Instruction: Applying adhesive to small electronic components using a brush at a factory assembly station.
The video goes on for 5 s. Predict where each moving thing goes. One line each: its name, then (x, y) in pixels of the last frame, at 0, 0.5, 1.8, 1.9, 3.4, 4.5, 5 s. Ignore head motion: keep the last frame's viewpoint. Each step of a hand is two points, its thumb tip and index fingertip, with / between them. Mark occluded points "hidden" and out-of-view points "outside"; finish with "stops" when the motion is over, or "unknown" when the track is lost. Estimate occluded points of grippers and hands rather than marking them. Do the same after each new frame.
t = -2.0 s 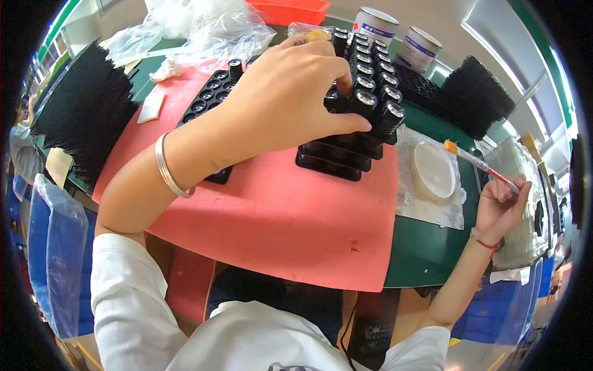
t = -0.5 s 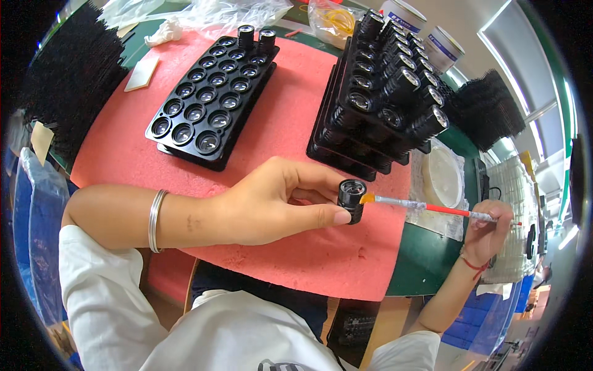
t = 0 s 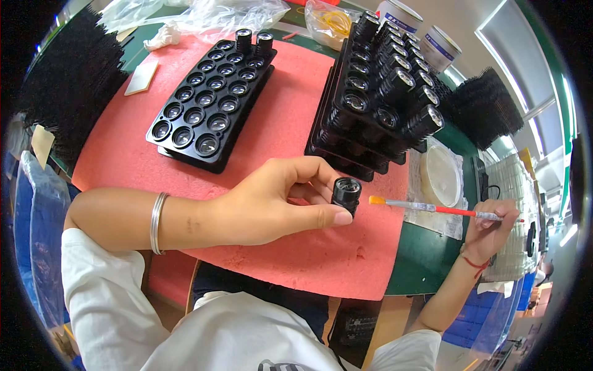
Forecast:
red-handled brush: (441, 210) (433, 203) (443, 200) (446, 199) (510, 141) (488, 205) (444, 215)
black cylindrical lens component: (346, 197) (345, 196) (340, 194) (340, 196) hidden (224, 39) (224, 39)
black cylindrical lens component: (368, 29) (368, 29) (368, 29) (368, 29) (369, 25) (330, 225) (350, 196)
left hand: (339, 221)/(345, 199) (344, 216)/(337, 201) (338, 209)/(343, 194) (334, 215)/(342, 194) (363, 32)/(341, 16) (310, 236)/(329, 214) (349, 214)/(336, 199)
right hand: (517, 213)/(497, 215) (511, 212)/(490, 211) (509, 215)/(496, 214) (512, 214)/(499, 213) (535, 207)/(526, 194) (535, 206)/(515, 212) (521, 237)/(499, 230)

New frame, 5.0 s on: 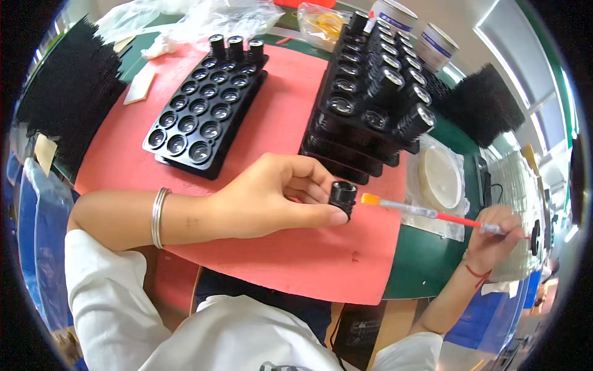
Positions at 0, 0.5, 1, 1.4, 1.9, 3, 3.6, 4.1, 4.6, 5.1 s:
red-handled brush: (443, 216) (434, 213) (452, 214) (478, 214) (471, 216) (473, 213) (441, 219) (436, 210) (442, 210) (467, 214)
black cylindrical lens component: (342, 200) (342, 202) (343, 222) (268, 37) (248, 59) hidden (247, 60) stops
black cylindrical lens component: (358, 23) (358, 23) (358, 23) (358, 23) (358, 23) (382, 67) (345, 199) (348, 202) (351, 207) (227, 22)
left hand: (341, 219)/(329, 204) (338, 218)/(334, 204) (326, 244)/(343, 216) (265, 63)/(254, 37) (244, 70)/(234, 56) (376, 106)/(398, 60) (344, 220)/(341, 209) (346, 223)/(346, 210) (344, 224)/(357, 208) (222, 43)/(225, 20)
right hand: (523, 236)/(500, 230) (512, 229)/(489, 224) (524, 219)/(503, 222) (531, 214)/(517, 222) (530, 217)/(515, 226) (533, 213)/(517, 220) (517, 230)/(497, 224) (511, 221)/(491, 215) (513, 211)/(493, 212) (525, 206)/(510, 216)

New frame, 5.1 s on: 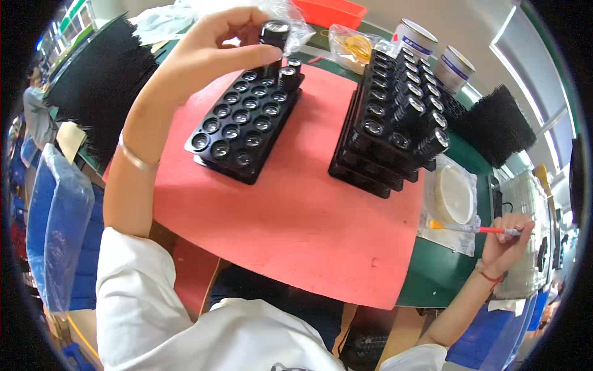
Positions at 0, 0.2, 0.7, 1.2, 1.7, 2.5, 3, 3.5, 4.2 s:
red-handled brush: (478, 229) (474, 228) (475, 228) (512, 226) (508, 241) (455, 231) (450, 226) (465, 227) (474, 221)
black cylindrical lens component: (272, 42) (256, 67) (266, 73) stops
black cylindrical lens component: (410, 110) (410, 110) (410, 110) (400, 104) (364, 245) (364, 203) (364, 205) (365, 215) (250, 68)
left hand: (272, 62)/(273, 40) (258, 75)/(248, 66) (264, 78)/(248, 67) (388, 113)/(378, 82) (342, 242)/(372, 224) (362, 217)/(350, 211) (364, 217)/(356, 211) (349, 232)/(363, 206) (251, 75)/(238, 68)
right hand: (532, 222)/(518, 231) (531, 222)/(517, 231) (533, 223)/(519, 232) (547, 246)/(527, 238) (531, 238)/(509, 239) (528, 248)/(508, 242) (515, 250)/(499, 239) (531, 238)/(512, 237) (534, 231)/(519, 236)

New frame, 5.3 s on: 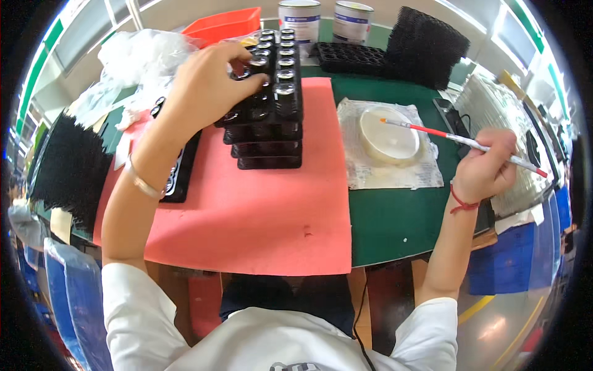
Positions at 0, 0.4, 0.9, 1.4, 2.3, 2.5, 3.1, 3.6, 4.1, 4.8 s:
red-handled brush: (465, 141) (462, 149) (437, 134) (380, 165) (391, 157) (404, 165) (396, 171) (452, 137) (467, 156) (431, 135)
black cylindrical lens component: (258, 68) (272, 209) (263, 186) (267, 178) (262, 186) (212, 133) (179, 120) stops
black cylindrical lens component: (284, 98) (284, 98) (284, 98) (284, 98) (284, 98) (284, 98) (284, 98) (284, 98) (288, 154) (261, 197)
left hand: (258, 79)/(242, 60) (261, 217)/(270, 194) (263, 204)/(266, 184) (266, 190)/(270, 188) (253, 203)/(267, 184) (205, 159)/(203, 128) (182, 128)/(172, 125) (251, 115)/(233, 93) (277, 164)/(286, 135) (258, 214)/(263, 197)
right hand: (512, 134)/(483, 141) (480, 128)/(465, 137) (508, 113)/(486, 128) (479, 151)/(451, 154) (476, 137)/(451, 148) (487, 135)/(465, 149) (486, 141)/(464, 154) (515, 119)/(497, 136) (477, 129)/(466, 148) (508, 114)/(488, 131)

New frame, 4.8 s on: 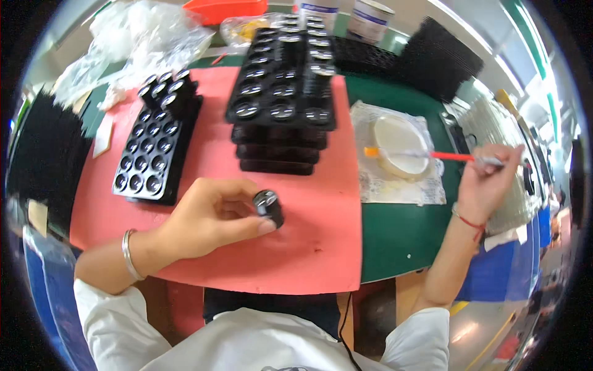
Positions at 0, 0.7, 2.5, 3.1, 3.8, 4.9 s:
red-handled brush: (447, 156) (390, 187) (452, 152) (488, 176) (449, 156) (406, 173)
black cylindrical lens component: (269, 208) (274, 200) hidden hidden hidden (157, 109)
black cylindrical lens component: (289, 50) (289, 50) (289, 50) (282, 33) (287, 208) (288, 182)
left hand: (267, 229)/(271, 208) (271, 216)/(276, 207) (216, 72)/(205, 48) (280, 48)/(273, 25) (277, 226)/(286, 197) (287, 202)/(299, 180)
right hand: (523, 151)/(502, 163) (492, 186)/(462, 183) (527, 167)/(513, 174) (496, 153)/(486, 170) (522, 145)/(502, 158) (494, 177)/(471, 173)

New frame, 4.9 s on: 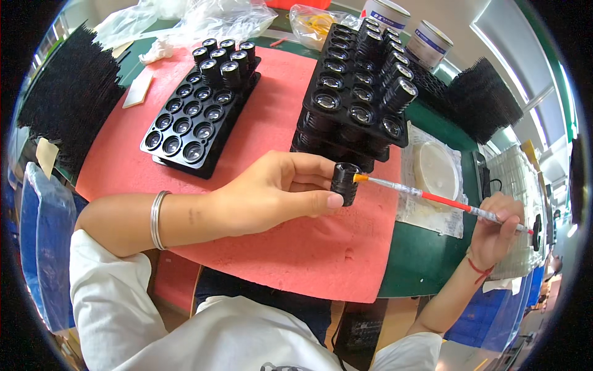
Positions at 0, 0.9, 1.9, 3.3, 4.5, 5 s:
red-handled brush: (443, 201) (510, 185) (503, 181) (475, 190) (443, 202) (485, 195)
black cylindrical lens component: (344, 184) (184, 62) hidden (192, 70) (192, 70) hidden
black cylindrical lens component: (399, 96) (399, 96) (399, 96) (332, 183) (337, 195) (213, 66)
left hand: (342, 203)/(351, 184) (186, 72)/(177, 62) (368, 95)/(356, 60) (327, 198)/(326, 183) (326, 209)/(344, 187) (212, 83)/(203, 64)
right hand: (517, 224)/(498, 215) (538, 210)/(529, 216) (534, 211)/(521, 203) (543, 220)/(522, 223) (522, 221)/(501, 217) (534, 206)/(522, 216)

